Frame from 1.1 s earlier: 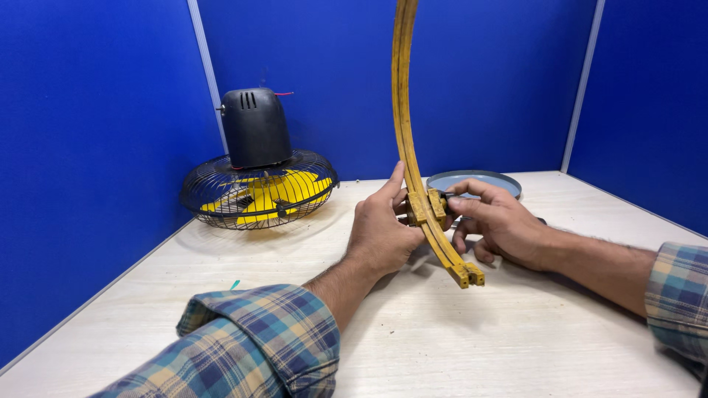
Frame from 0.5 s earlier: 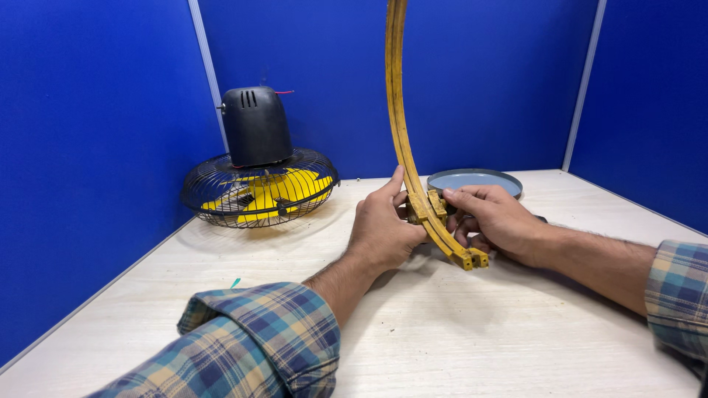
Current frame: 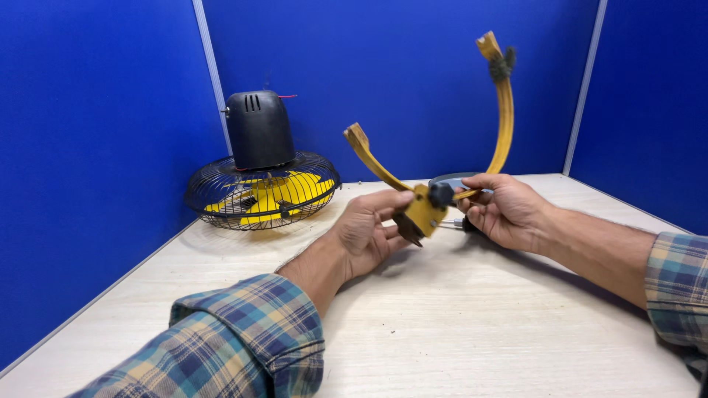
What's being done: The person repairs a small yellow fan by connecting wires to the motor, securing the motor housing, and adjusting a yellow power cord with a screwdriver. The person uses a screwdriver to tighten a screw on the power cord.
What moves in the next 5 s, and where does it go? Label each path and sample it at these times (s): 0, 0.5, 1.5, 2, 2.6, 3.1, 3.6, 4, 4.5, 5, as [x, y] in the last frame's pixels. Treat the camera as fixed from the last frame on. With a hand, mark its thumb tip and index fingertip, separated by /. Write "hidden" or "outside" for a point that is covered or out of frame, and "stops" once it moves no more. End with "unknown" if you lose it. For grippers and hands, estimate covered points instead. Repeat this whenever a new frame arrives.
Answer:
yellow curved fan bracket with clamp and black knob: [481, 188] [476, 190] [494, 170] [492, 171] [463, 173] [488, 176] [516, 184] [516, 191] stops
left hand: [411, 192]/[418, 196] [416, 190]/[420, 199] [435, 174]/[437, 176] [426, 167]/[432, 178] [383, 167]/[387, 182] [370, 183]/[358, 183] [382, 217]/[373, 212] [404, 227]/[396, 219] [404, 229]/[397, 224] [408, 231]/[400, 225]
right hand: [464, 179]/[461, 188] [471, 181]/[467, 184] [492, 163]/[481, 168] [488, 161]/[477, 166] [488, 137]/[482, 153] [510, 155]/[514, 136] [547, 171]/[529, 184] [542, 178]/[530, 191] [519, 204]/[529, 216] [518, 203]/[526, 208]

